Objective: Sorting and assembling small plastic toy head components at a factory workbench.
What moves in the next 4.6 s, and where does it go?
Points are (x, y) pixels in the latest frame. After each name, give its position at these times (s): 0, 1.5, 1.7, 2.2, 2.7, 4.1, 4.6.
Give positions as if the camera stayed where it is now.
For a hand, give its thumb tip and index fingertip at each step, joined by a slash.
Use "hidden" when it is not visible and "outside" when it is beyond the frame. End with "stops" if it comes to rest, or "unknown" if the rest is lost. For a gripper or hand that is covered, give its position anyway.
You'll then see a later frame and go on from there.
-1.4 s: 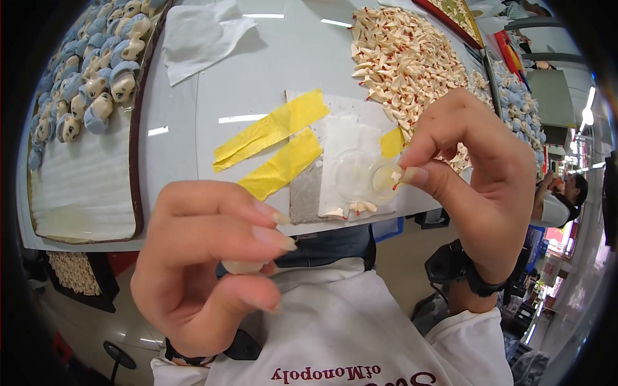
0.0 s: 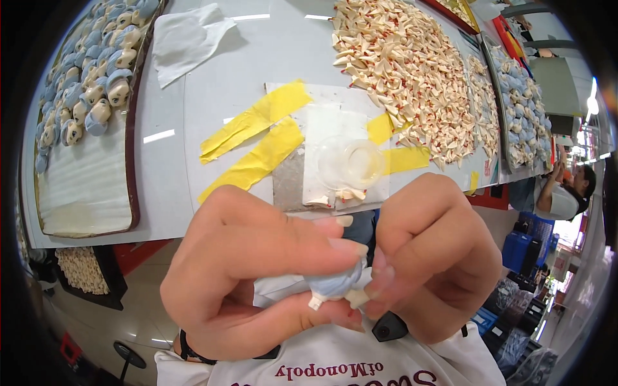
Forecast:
blue-haired toy head: (335, 283) (269, 255) (264, 253) (264, 251) (251, 243) (286, 236) (305, 259)
cream toy ear with red tip: (357, 297) (264, 268) (255, 265) (256, 263) (225, 259) (273, 249) (276, 270)
cream toy ear with red tip: hidden hidden hidden hidden hidden (384, 163) (330, 258)
left hand: (337, 308)/(318, 249) (303, 281)/(263, 223) (298, 269)/(260, 222) (293, 268)/(260, 219) (297, 288)/(222, 216) (320, 296)/(270, 197) (339, 341)/(271, 222)
right hand: (350, 289)/(388, 289) (470, 88)/(468, 77) (484, 80)/(481, 73) (495, 97)/(494, 84) (515, 105)/(507, 94) (406, 170)/(408, 168) (344, 253)/(364, 255)

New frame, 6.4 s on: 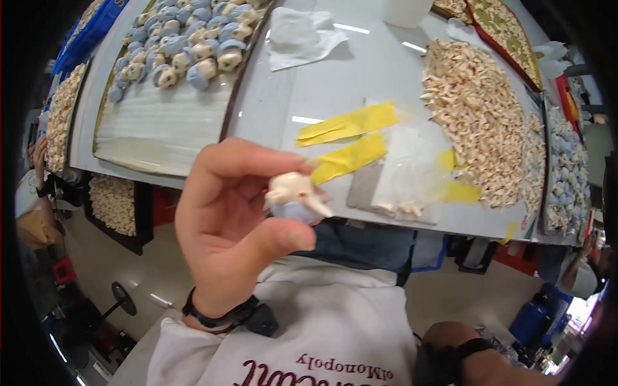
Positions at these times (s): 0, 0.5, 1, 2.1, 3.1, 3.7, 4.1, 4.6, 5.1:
blue-haired toy head: (291, 197) (297, 199) (370, 282) (163, 16) hidden hidden hidden hidden hidden
cream toy ear with red tip: (268, 199) (275, 199) (357, 272) hidden hidden hidden hidden hidden hidden
cream toy ear with red tip: (319, 206) (321, 208) (385, 308) hidden hidden hidden hidden hidden hidden
left hand: (310, 240)/(276, 151) (317, 236)/(278, 148) (364, 350)/(347, 215) (160, 27)/(179, 8) (154, 86)/(176, 51) (153, 107)/(163, 60) (130, 151)/(156, 98) (128, 133)/(140, 100) (157, 142)/(163, 100)

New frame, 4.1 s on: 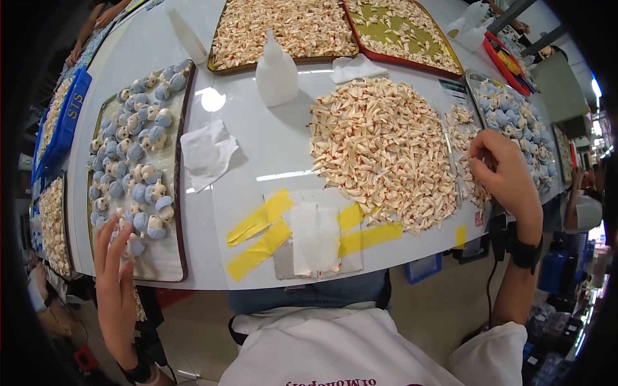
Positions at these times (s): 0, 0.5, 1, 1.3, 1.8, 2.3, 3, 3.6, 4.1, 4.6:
bunch of blue-haired toy heads: (179, 74) (179, 74) (179, 74) (179, 74) (179, 74) (179, 74) (179, 74) (181, 75) (155, 131) hidden
left hand: (124, 268)/(128, 229) (118, 256)/(118, 231) (140, 261)/(133, 226) (146, 262)/(138, 230) (129, 227)/(122, 201) (129, 119)/(127, 91) (119, 165)/(123, 124) (191, 78)/(190, 68) (165, 138)/(161, 133) (146, 78)/(144, 74)
right hand: (480, 163)/(483, 158) (490, 151)/(484, 134) (478, 153)/(471, 141) (479, 157)/(480, 151) (480, 158)/(480, 153) (481, 157)/(480, 149) (483, 157)/(484, 152) (480, 157)/(481, 150) stops

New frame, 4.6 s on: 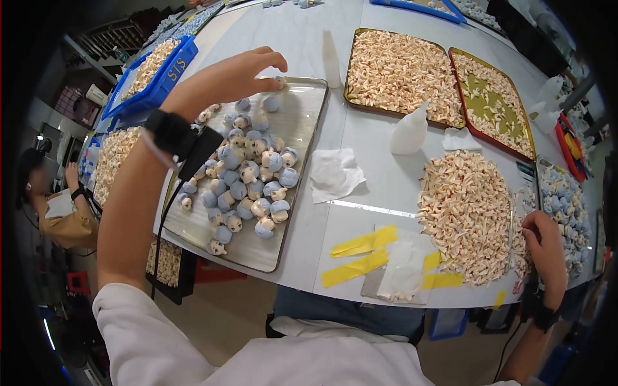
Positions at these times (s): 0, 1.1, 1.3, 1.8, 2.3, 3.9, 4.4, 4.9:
blue-haired toy head: (247, 89) (247, 89) (247, 89) (247, 89) (207, 107) hidden hidden hidden
left hand: (279, 78)/(275, 73) (242, 156)/(238, 148) (221, 167)/(216, 161) (218, 94)/(217, 92) (217, 112)/(211, 109) (220, 212)/(218, 185) (223, 212)/(217, 192) (249, 247)/(222, 199)

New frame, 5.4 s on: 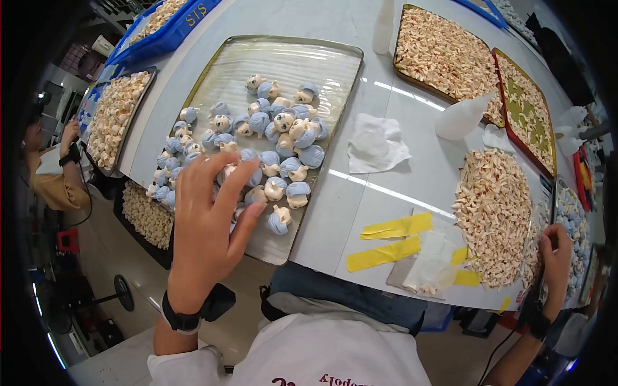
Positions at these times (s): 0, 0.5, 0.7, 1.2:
metal tray with white liner: (263, 143) (263, 143) (263, 143) (262, 124)
left hand: (257, 209)/(251, 167) (267, 234)/(265, 200) (264, 219)/(257, 180) (272, 169)/(272, 135)

